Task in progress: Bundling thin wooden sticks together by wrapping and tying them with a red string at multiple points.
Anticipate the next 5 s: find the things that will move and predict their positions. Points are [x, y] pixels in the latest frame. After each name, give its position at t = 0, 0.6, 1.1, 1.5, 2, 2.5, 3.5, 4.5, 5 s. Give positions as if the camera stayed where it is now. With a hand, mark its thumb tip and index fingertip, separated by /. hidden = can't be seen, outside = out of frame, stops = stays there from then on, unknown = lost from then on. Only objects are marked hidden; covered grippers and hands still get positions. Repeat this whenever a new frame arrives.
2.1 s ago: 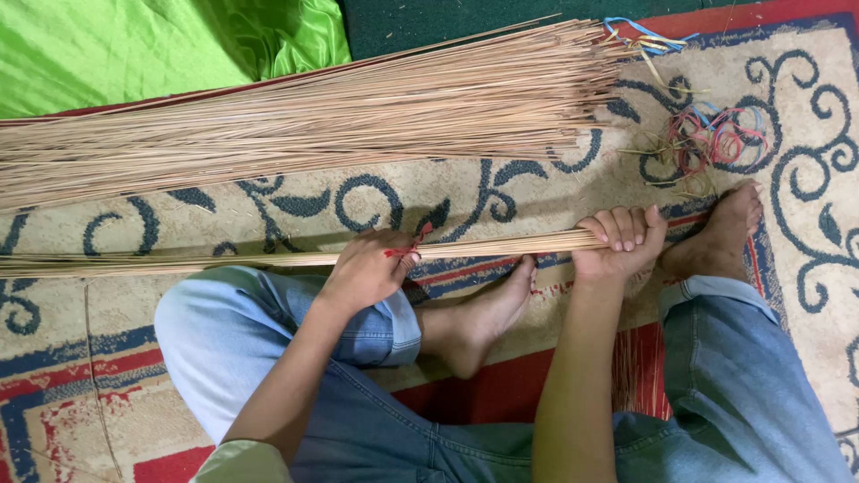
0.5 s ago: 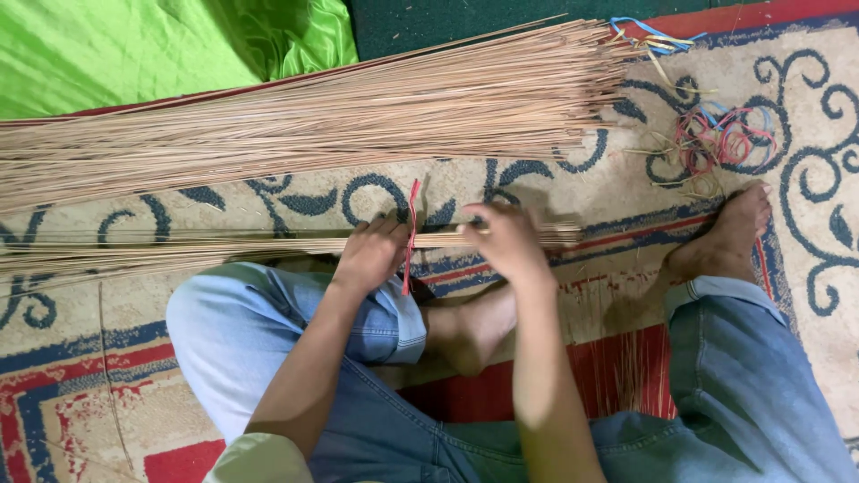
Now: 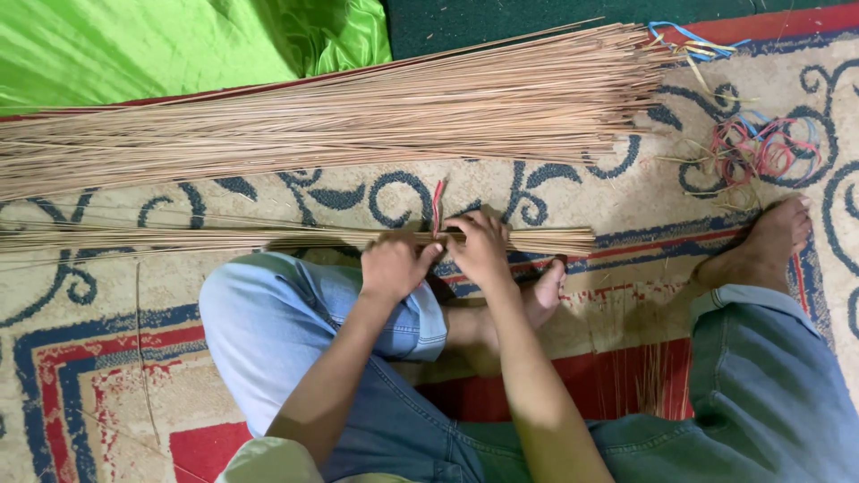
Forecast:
left hand: [444, 240]/[412, 251] [420, 261]/[423, 259] [428, 242]/[420, 245] [427, 223]/[430, 239] [422, 231]/[428, 246] [420, 238]/[426, 251] [405, 232]/[413, 239] [426, 245]/[437, 251] [426, 248]/[437, 252]
right hand: [443, 237]/[445, 223] [431, 218]/[432, 223] [449, 193]/[442, 195] [450, 183]/[439, 191] [442, 180]/[437, 190] [447, 182]/[438, 192] [440, 213]/[440, 204] [441, 199]/[434, 204] [439, 206]/[436, 213]

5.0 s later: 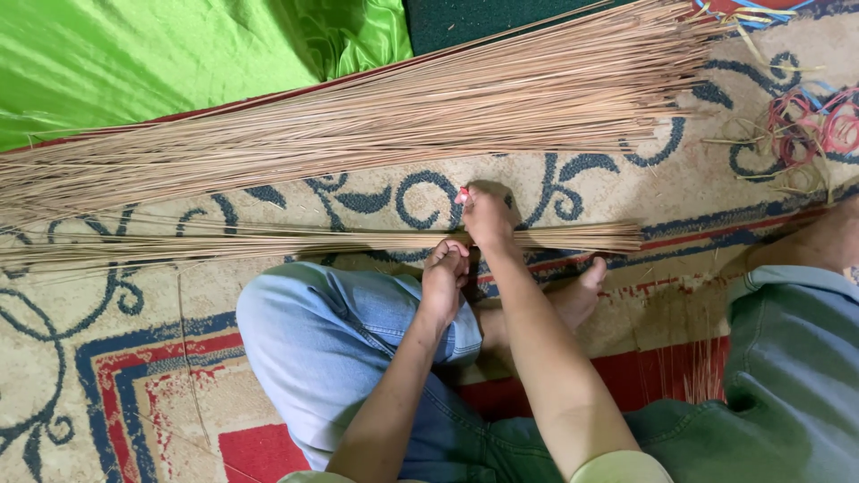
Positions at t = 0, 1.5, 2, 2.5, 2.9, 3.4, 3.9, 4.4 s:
small bundle of thin wooden sticks: [330, 241] [333, 251] [329, 253] [322, 260] [309, 266] [310, 267] [313, 261] [330, 260]
red string: [464, 228] [469, 240] [472, 237] [469, 244] stops
left hand: [456, 247]/[467, 252] [454, 246]/[446, 230] [467, 258]/[458, 234] [471, 255]/[471, 238] [462, 252]/[475, 234] [463, 237]/[471, 219] [460, 243]/[465, 223] [457, 233]/[454, 228]
right hand: [466, 202]/[464, 209] [513, 259]/[514, 232] [510, 252]/[513, 236] [498, 250]/[498, 240] [474, 270]/[478, 240] [473, 272]/[456, 262] [472, 245]/[463, 251] [474, 244]/[463, 250]

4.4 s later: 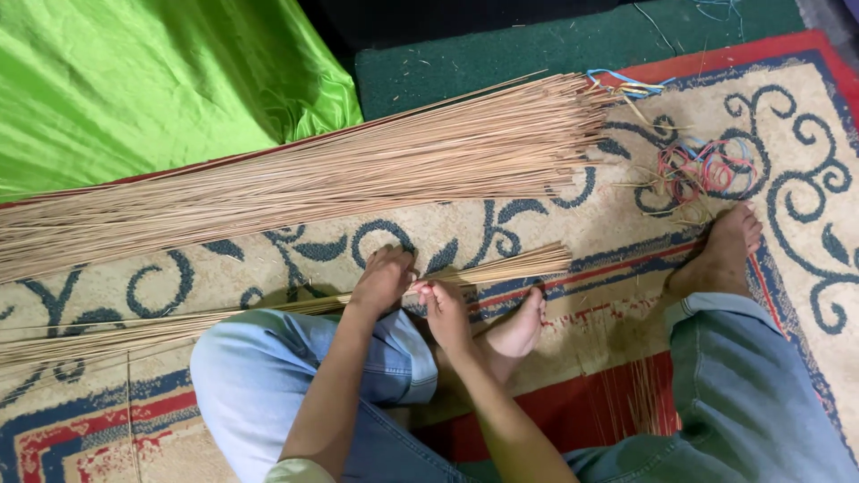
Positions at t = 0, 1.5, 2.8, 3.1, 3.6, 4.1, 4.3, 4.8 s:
red string: [420, 288] [420, 275] stops
right hand: [426, 284]/[416, 290] [421, 270]/[413, 268] [420, 280]/[426, 277] [421, 276]/[423, 273] [422, 276]/[423, 274] [420, 273]/[426, 267] [418, 271]/[422, 265] [421, 266]/[421, 260]

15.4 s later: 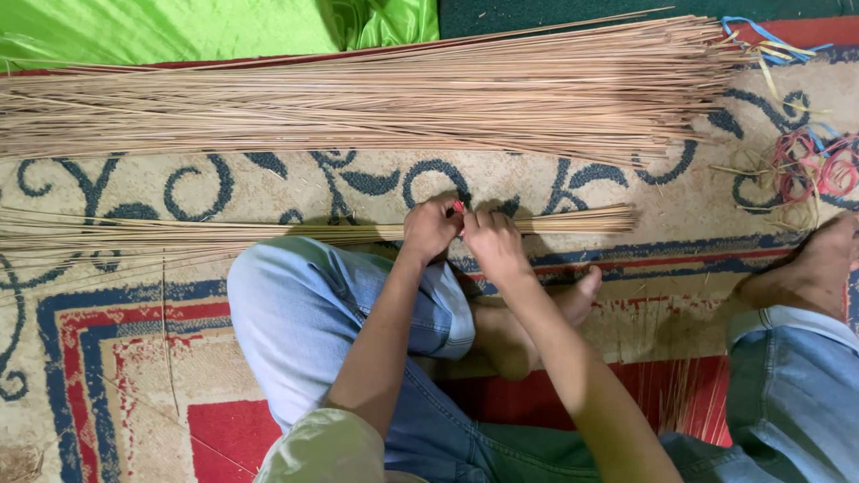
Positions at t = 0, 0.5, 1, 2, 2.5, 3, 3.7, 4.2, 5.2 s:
small bundle of thin wooden sticks: [329, 233] [329, 236] [328, 236] [330, 234] [333, 234] [333, 235] [337, 236] [367, 225] [369, 237]
red string: [459, 215] [461, 223] [462, 226] [464, 227] [462, 232] [465, 232] [468, 226] [471, 215] [478, 235]
left hand: [464, 214]/[465, 213] [461, 215]/[463, 215] [457, 211]/[461, 213] [462, 219]/[461, 212] [460, 212]/[456, 215] [461, 211]/[457, 215] [462, 243]/[462, 223] [466, 229]/[463, 217] [470, 266]/[458, 228]
right hand: [473, 220]/[474, 227] [471, 233]/[478, 239] [469, 239]/[474, 241] [462, 234]/[467, 233] [464, 233]/[470, 235] [464, 236]/[470, 238] [528, 246]/[536, 225] [704, 222]/[752, 227] [725, 237]/[695, 253]

